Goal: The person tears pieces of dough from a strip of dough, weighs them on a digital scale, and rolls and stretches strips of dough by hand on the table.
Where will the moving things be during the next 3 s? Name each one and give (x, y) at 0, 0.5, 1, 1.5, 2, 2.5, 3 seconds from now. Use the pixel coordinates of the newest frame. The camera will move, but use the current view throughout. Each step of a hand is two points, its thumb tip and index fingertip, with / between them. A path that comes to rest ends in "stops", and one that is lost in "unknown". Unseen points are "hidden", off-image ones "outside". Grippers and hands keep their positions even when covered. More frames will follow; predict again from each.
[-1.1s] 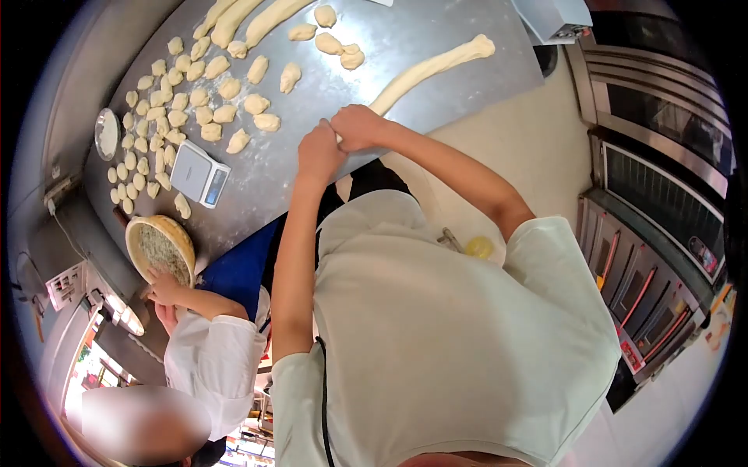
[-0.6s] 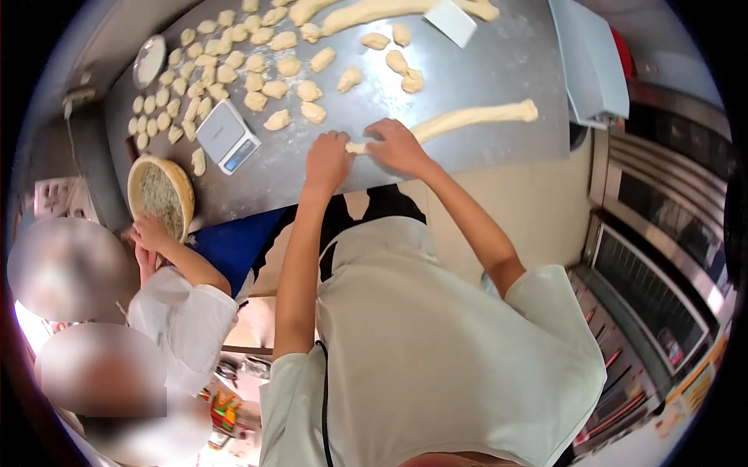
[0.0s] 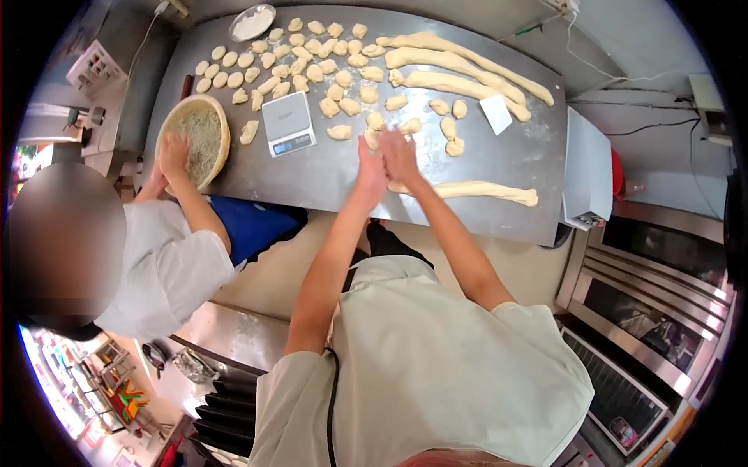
left hand: (362, 136)/(389, 139) (350, 162)/(395, 155) (423, 169)/(426, 155) (430, 172)/(419, 162) (430, 169)/(429, 167) (421, 154)/(417, 149) (404, 132)/(408, 133)
right hand: (387, 140)/(383, 134) (400, 160)/(391, 160) (428, 145)/(423, 159) (464, 145)/(430, 148) (473, 147)/(438, 151) (477, 145)/(438, 157) (440, 135)/(417, 126)

